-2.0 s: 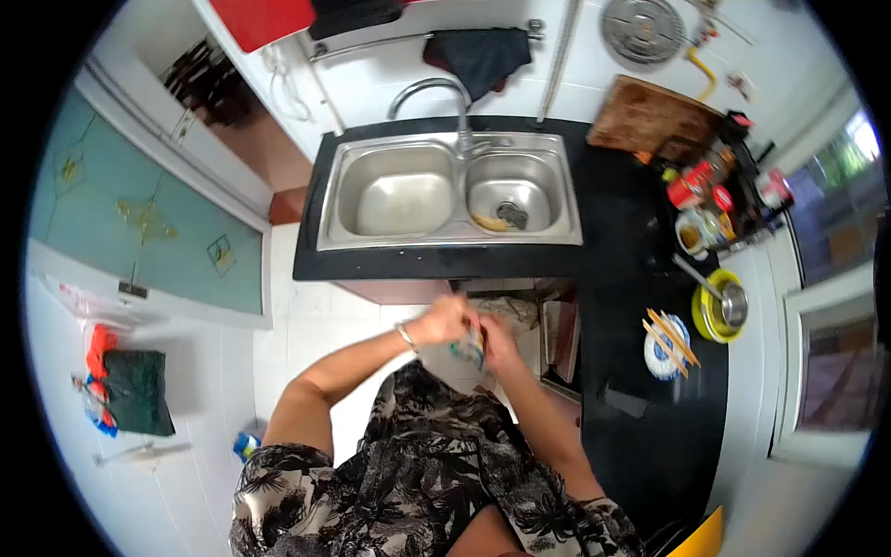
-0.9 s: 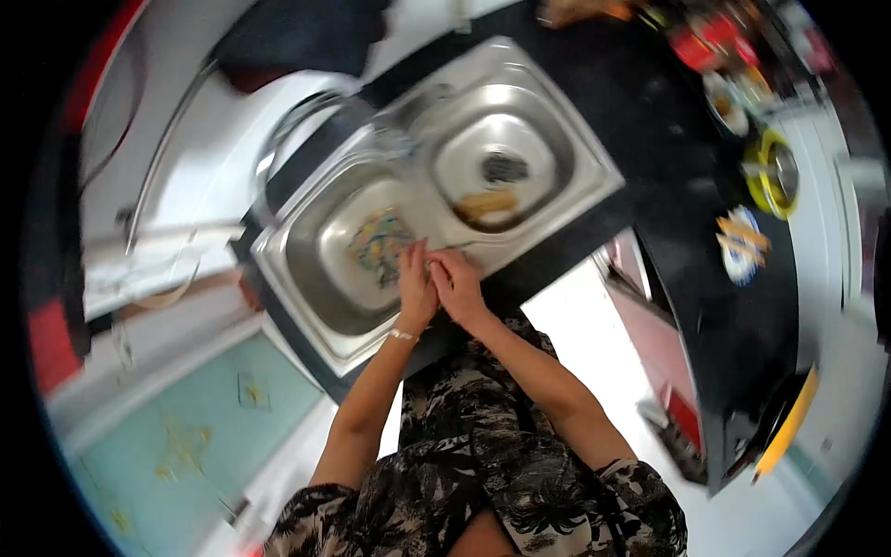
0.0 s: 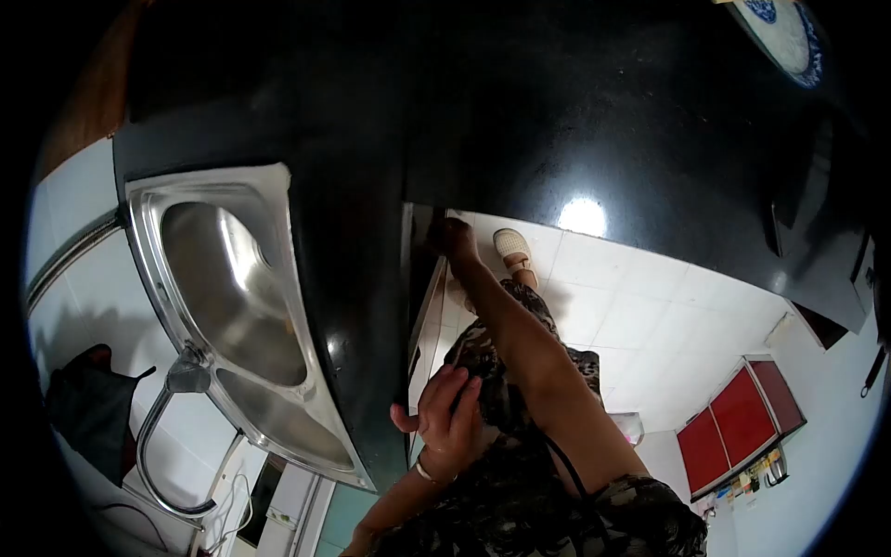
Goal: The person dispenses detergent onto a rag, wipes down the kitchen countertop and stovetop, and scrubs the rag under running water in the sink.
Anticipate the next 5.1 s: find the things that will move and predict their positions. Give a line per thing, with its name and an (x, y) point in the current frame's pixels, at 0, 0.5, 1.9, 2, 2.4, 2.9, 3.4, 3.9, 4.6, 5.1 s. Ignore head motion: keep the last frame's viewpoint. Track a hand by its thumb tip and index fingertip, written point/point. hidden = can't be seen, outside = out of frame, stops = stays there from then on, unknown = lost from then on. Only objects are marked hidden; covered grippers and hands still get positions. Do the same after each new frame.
yellow detergent pump bottle: hidden hidden hidden hidden (446, 244) outside outside outside stops
left hand: (467, 401)/(475, 384) (477, 379)/(469, 354) (464, 371)/(456, 353) (467, 371)/(462, 351) (473, 372)/(437, 343) (416, 545)/outside outside outside outside outside
right hand: (430, 235)/(435, 232) (411, 224)/(414, 219) (385, 205)/(386, 201) (384, 204)/(384, 200) (448, 269)/(441, 260) outside outside outside outside outside

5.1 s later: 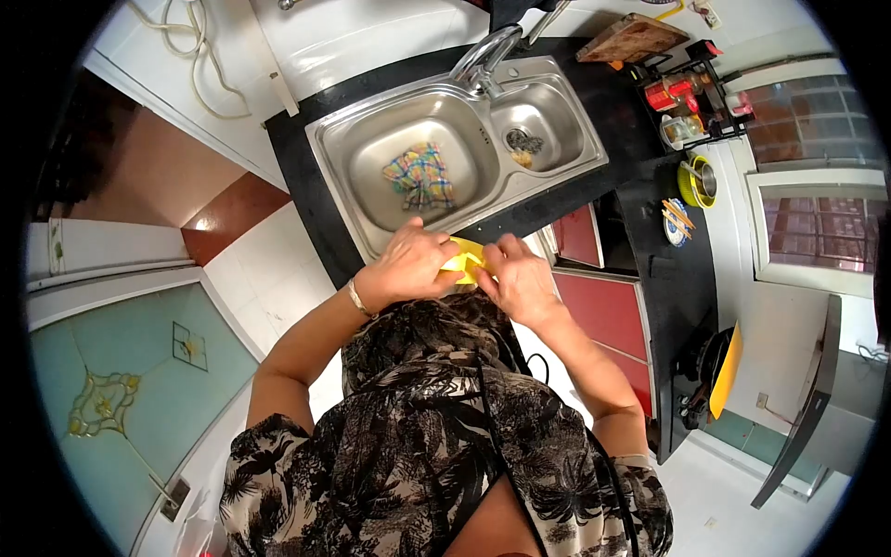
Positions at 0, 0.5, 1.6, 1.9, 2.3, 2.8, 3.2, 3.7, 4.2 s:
yellow detergent pump bottle: (459, 259) (465, 266) (462, 246) (469, 255) (473, 250) (469, 258) (467, 276) (471, 271) (476, 262)
left hand: (455, 274)/(448, 256) (459, 281)/(451, 264) (460, 261)/(452, 241) (470, 274)/(457, 256) (476, 266)/(463, 250) (470, 272)/(457, 253) (471, 299)/(458, 284) (472, 296)/(461, 279) (476, 285)/(463, 266)
right hand: (480, 267)/(493, 259) (492, 245)/(493, 248) (483, 259)/(481, 218) (492, 261)/(500, 232) (493, 251)/(498, 232) (507, 268)/(498, 250) (499, 302)/(509, 285) (487, 297)/(512, 281) (515, 243)/(514, 276)

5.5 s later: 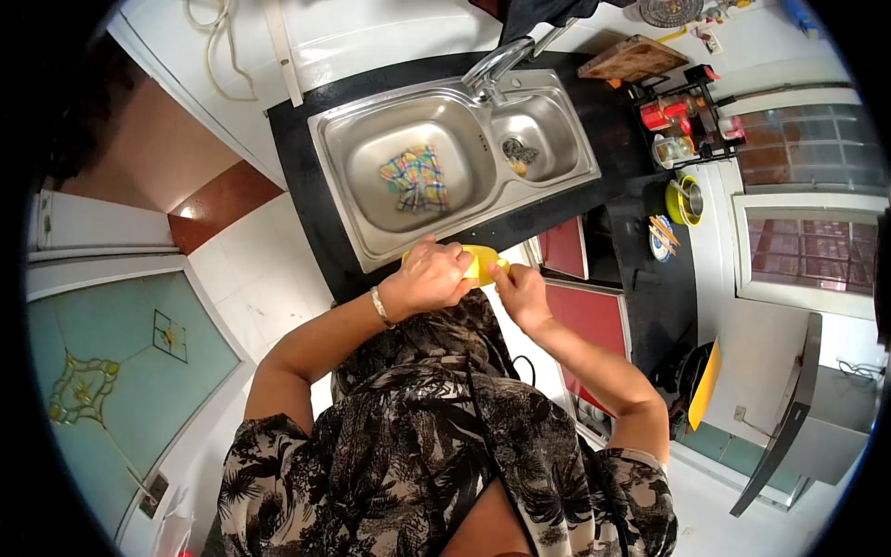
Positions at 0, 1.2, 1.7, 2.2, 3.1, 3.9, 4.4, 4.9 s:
right hand: (485, 265)/(501, 280) (507, 250)/(509, 280) (495, 279)/(501, 256) (508, 266)/(503, 235) (508, 247)/(508, 257) (504, 258)/(513, 235) (506, 277)/(506, 267) (497, 249)/(505, 249)

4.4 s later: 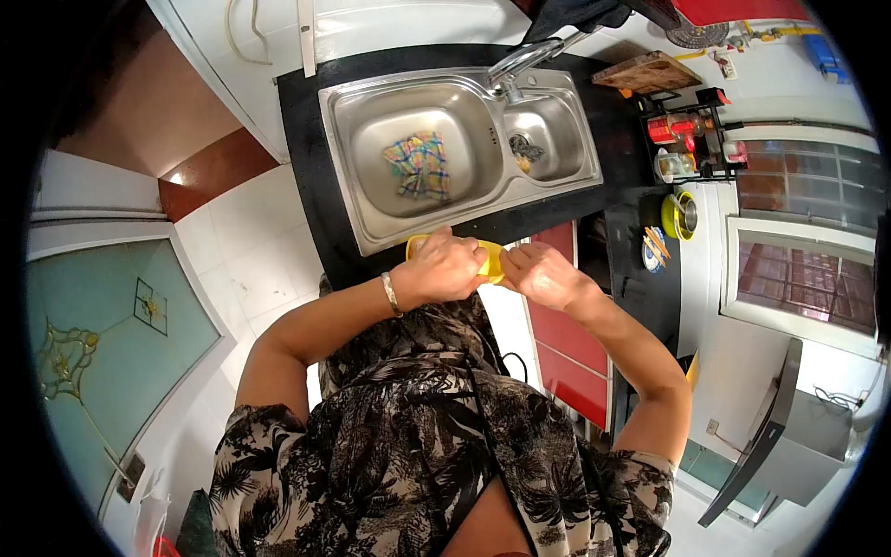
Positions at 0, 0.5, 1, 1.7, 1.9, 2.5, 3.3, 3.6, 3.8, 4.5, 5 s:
yellow detergent pump bottle: (483, 258) (484, 252) (485, 252) (486, 247) (488, 250) (489, 252) (489, 253) (491, 257) (494, 262) (503, 256) (501, 254)
left hand: (484, 280)/(470, 261) (483, 275)/(471, 255) (485, 274)/(474, 252) (485, 269)/(479, 243) (484, 276)/(476, 252) (487, 273)/(478, 250) (484, 275)/(476, 250) (488, 275)/(476, 255) (490, 278)/(481, 254) stops
right hand: (511, 276)/(513, 265) (505, 247)/(513, 248) (512, 284)/(501, 272) (532, 245)/(536, 233) (523, 240)/(524, 259) (515, 267)/(511, 245) (553, 258)/(559, 248) (534, 250)/(528, 239) (516, 251)/(511, 240) (522, 256)/(521, 247) (519, 249)/(522, 255)

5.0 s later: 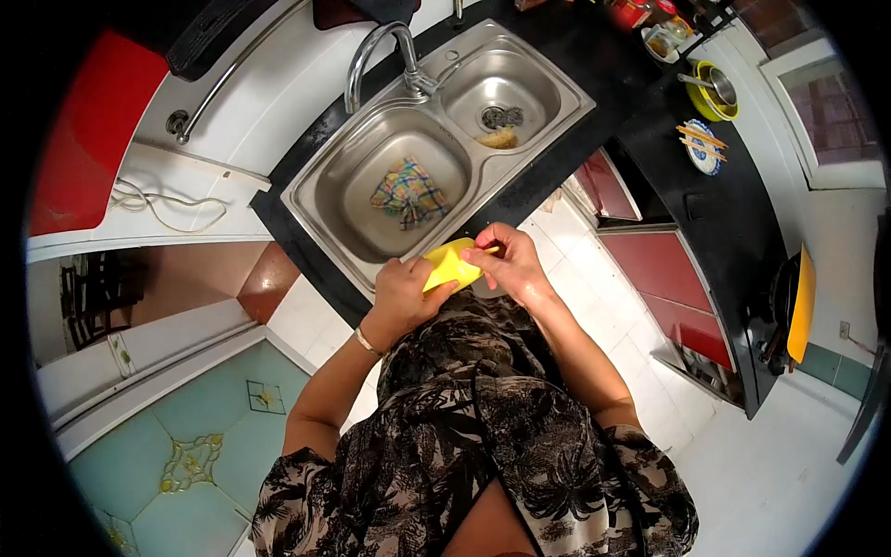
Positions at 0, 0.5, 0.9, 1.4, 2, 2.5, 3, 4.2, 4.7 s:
yellow detergent pump bottle: (448, 266) (453, 264) (452, 266) (486, 276) (580, 253) (522, 167) (504, 143) hidden hidden
left hand: (454, 286)/(434, 273) (456, 285)/(433, 274) (455, 286)/(432, 277) (474, 296)/(452, 287) (562, 266)/(557, 255) (516, 170)/(511, 169) (495, 138)/(491, 129) (407, 204)/(403, 192) (365, 200)/(348, 189)
right hand: (464, 252)/(476, 254) (467, 253)/(482, 254) (466, 255)/(481, 253) (513, 251)/(514, 262) (600, 254)/(599, 258) (587, 236)/(584, 238) (559, 192)/(557, 192) (429, 205)/(419, 210) (429, 168)/(426, 175)

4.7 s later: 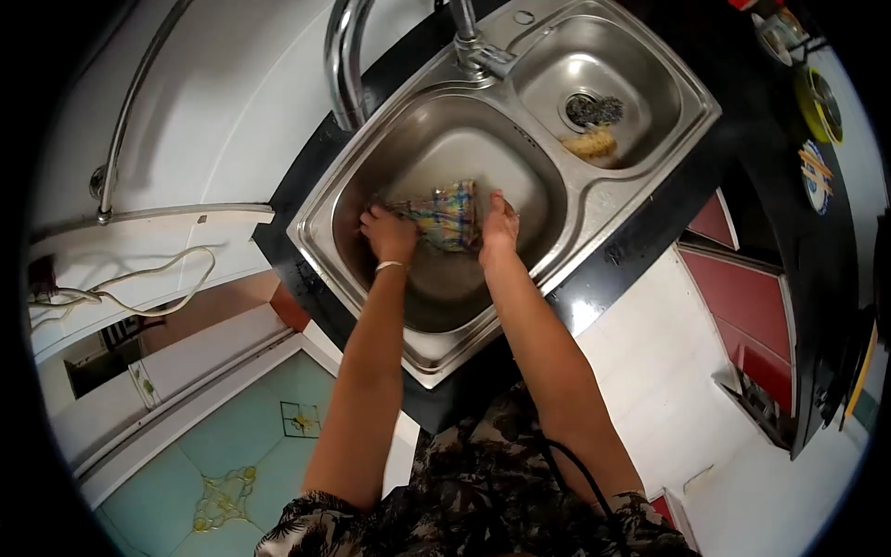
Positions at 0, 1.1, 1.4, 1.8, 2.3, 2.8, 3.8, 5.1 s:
multicolored plaid rag: (443, 217) (454, 222) (456, 213) (442, 204) (483, 218) (461, 215) (467, 205) (469, 223)
left hand: (404, 224)/(380, 207) (437, 226)/(425, 213) (499, 223)/(492, 218) (414, 207)/(404, 187) (449, 239)/(447, 222) (501, 227)/(495, 227) (458, 221)/(444, 203) (492, 219)/(467, 199)
right hand: (497, 188)/(491, 193) (492, 200)/(495, 203) (476, 207)/(460, 204) (470, 196)/(463, 192) (514, 203)/(508, 209) (484, 190)/(466, 200) (492, 187)/(480, 201) (480, 193)/(470, 201)

